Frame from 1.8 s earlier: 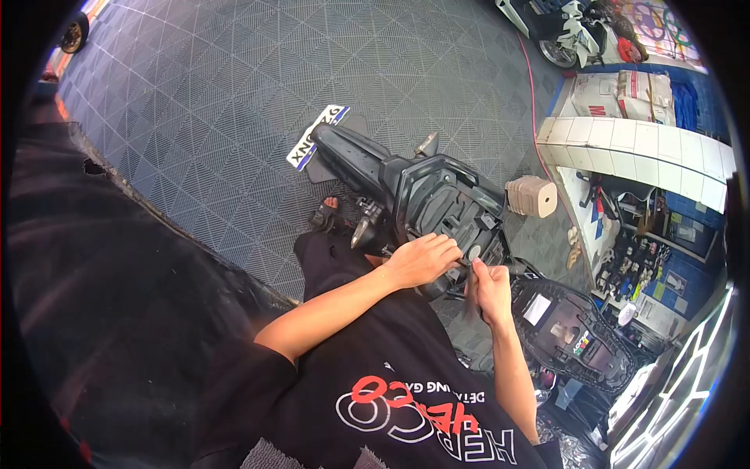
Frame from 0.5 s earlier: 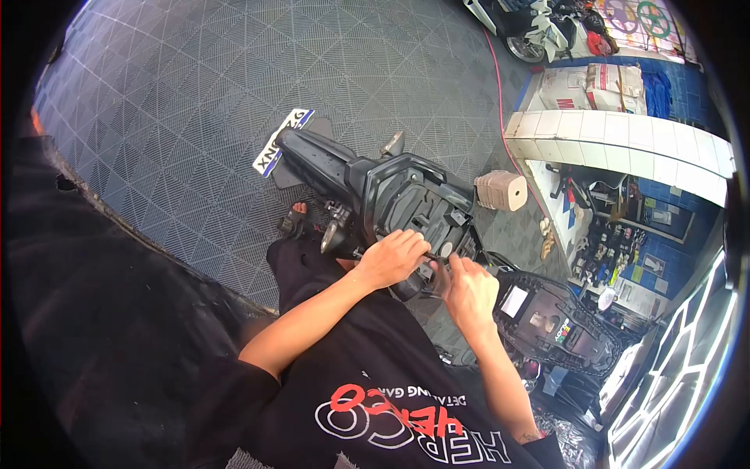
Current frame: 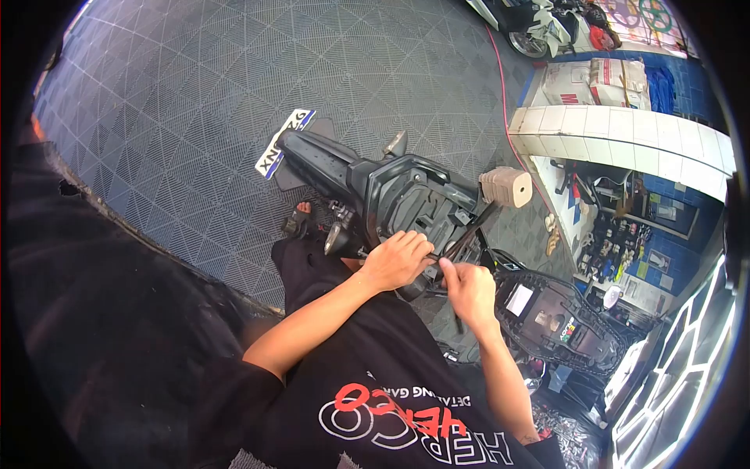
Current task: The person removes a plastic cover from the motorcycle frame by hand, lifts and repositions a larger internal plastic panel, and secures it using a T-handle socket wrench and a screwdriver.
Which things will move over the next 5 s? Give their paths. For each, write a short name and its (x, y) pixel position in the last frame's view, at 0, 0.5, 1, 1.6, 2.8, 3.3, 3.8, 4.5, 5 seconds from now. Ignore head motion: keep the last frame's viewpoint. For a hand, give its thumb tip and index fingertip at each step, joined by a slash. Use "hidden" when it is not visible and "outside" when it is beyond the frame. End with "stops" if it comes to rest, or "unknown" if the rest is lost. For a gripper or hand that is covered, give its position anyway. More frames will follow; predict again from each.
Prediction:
Y-shaped metal socket wrench: (446, 260) (443, 259) (442, 258) (435, 263) (467, 315) (451, 307) (470, 277) stops
left hand: (429, 262)/(428, 249) (423, 258)/(425, 249) (423, 259)/(426, 248) (421, 257)/(424, 249) (465, 316)/(455, 311) (448, 316)/(437, 319) (468, 283)/(460, 280) (447, 297)/(450, 285) (414, 283)/(421, 276)
right hand: (443, 261)/(451, 283) (438, 256)/(430, 289) (442, 257)/(446, 281) (435, 270)/(446, 262) (489, 311)/(468, 313) (478, 269)/(476, 267) (489, 278)/(490, 273) (459, 278)/(462, 272) (436, 275)/(442, 274)

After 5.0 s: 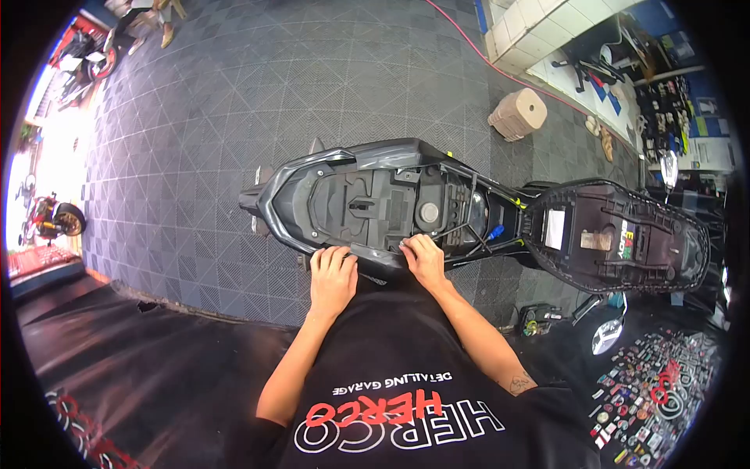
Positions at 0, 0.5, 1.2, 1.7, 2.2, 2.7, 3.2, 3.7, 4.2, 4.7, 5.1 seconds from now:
blue-handled screwdriver: (490, 237) (490, 237) (483, 240) (499, 265) (441, 285) (438, 285) (414, 266) (429, 270) (427, 276) (436, 273) (430, 279)
left hand: (355, 266)/(355, 257) (403, 254)/(402, 244) (407, 252)/(405, 243) (403, 252)/(404, 242) (399, 253)/(401, 246) (398, 252)/(401, 244) (404, 257)/(405, 246) (416, 271)/(419, 263) (425, 282)/(429, 261) (426, 282)/(435, 262) (429, 284)/(437, 269)
right hand: (403, 248)/(407, 244) (412, 256)/(413, 247) (496, 237)/(491, 230) (512, 280)/(513, 266) (448, 302)/(455, 284) (444, 303)/(452, 283) (427, 289)/(439, 270) (428, 283)/(441, 267) (424, 296)/(435, 278) (429, 291)/(453, 270) (416, 302)/(447, 283)

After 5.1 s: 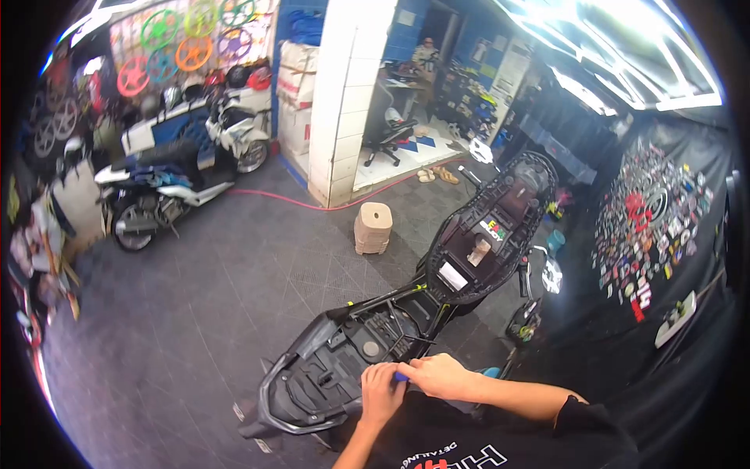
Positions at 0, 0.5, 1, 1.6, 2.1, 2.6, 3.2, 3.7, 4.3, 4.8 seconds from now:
left hand: (401, 379)/(396, 368) (403, 382)/(398, 369) (389, 379)/(383, 373) (401, 379)/(395, 371) (402, 377)/(391, 366) (402, 372)/(392, 363) (386, 384)/(379, 365) (288, 352)/(279, 362) (264, 366)/(272, 372) (272, 375)/(273, 373)
right hand: (400, 391)/(405, 368) (409, 377)/(404, 362) (399, 379)/(391, 369) (409, 389)/(402, 374) (406, 390)/(402, 375) (405, 392)/(403, 373) (401, 385)/(405, 369) (413, 374)/(406, 360) (402, 379)/(404, 361) (405, 369)/(411, 357)

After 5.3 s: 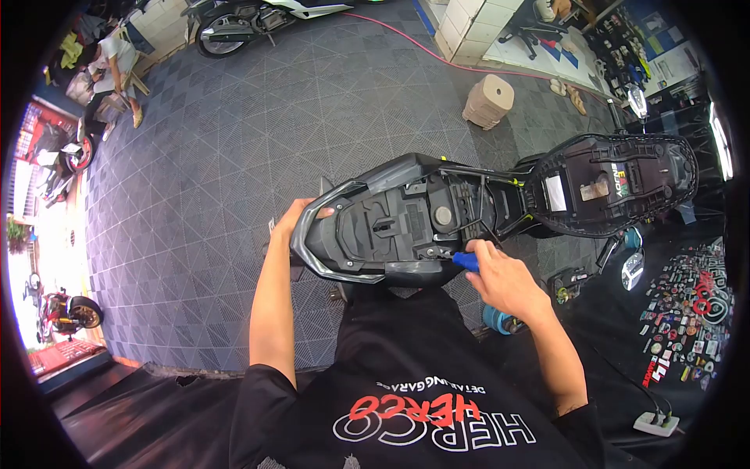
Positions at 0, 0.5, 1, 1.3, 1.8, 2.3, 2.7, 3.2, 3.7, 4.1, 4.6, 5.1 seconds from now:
blue-handled screwdriver: (456, 258) (458, 254) (458, 253) (454, 255) (452, 257) (451, 256) (451, 269) (451, 271) (466, 273) (461, 278) (467, 284) (468, 311)
left hand: (333, 213)/(331, 209) (334, 212)/(329, 213) (333, 211)/(328, 215) (331, 208)/(328, 210) (323, 198)/(326, 201) (321, 198)/(322, 202) (281, 193)/(288, 190) (456, 284)/(456, 256) (469, 272)/(468, 260) (469, 270)/(465, 262) (477, 273)/(471, 268) (477, 299)/(473, 291)
right hand: (464, 272)/(479, 256) (476, 272)/(488, 254) (468, 265)/(487, 246) (464, 269)/(483, 248) (468, 268)/(482, 254) (464, 266)/(481, 247) (462, 284)/(470, 267) (451, 273)/(460, 259) (506, 212)/(507, 216) (499, 216)/(499, 215) (498, 206)/(497, 208) (501, 211)/(501, 210)

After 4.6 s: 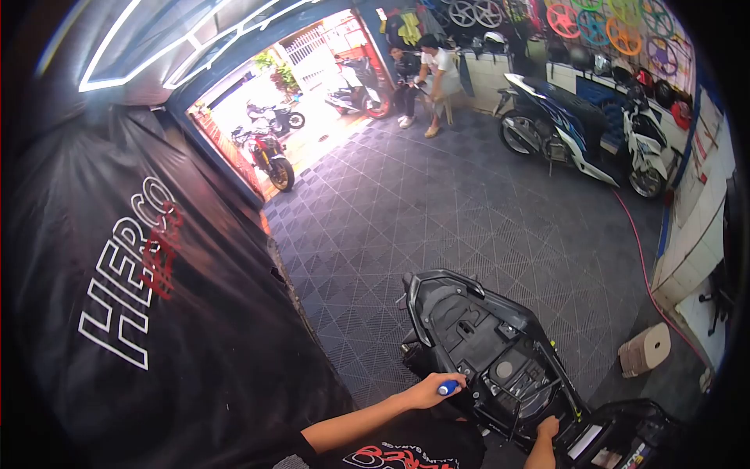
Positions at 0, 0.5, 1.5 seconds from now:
blue-handled screwdriver: (449, 387) (427, 395) (447, 408)
left hand: (460, 389)/(463, 384) (438, 396)/(445, 391) (461, 408)/(467, 402)

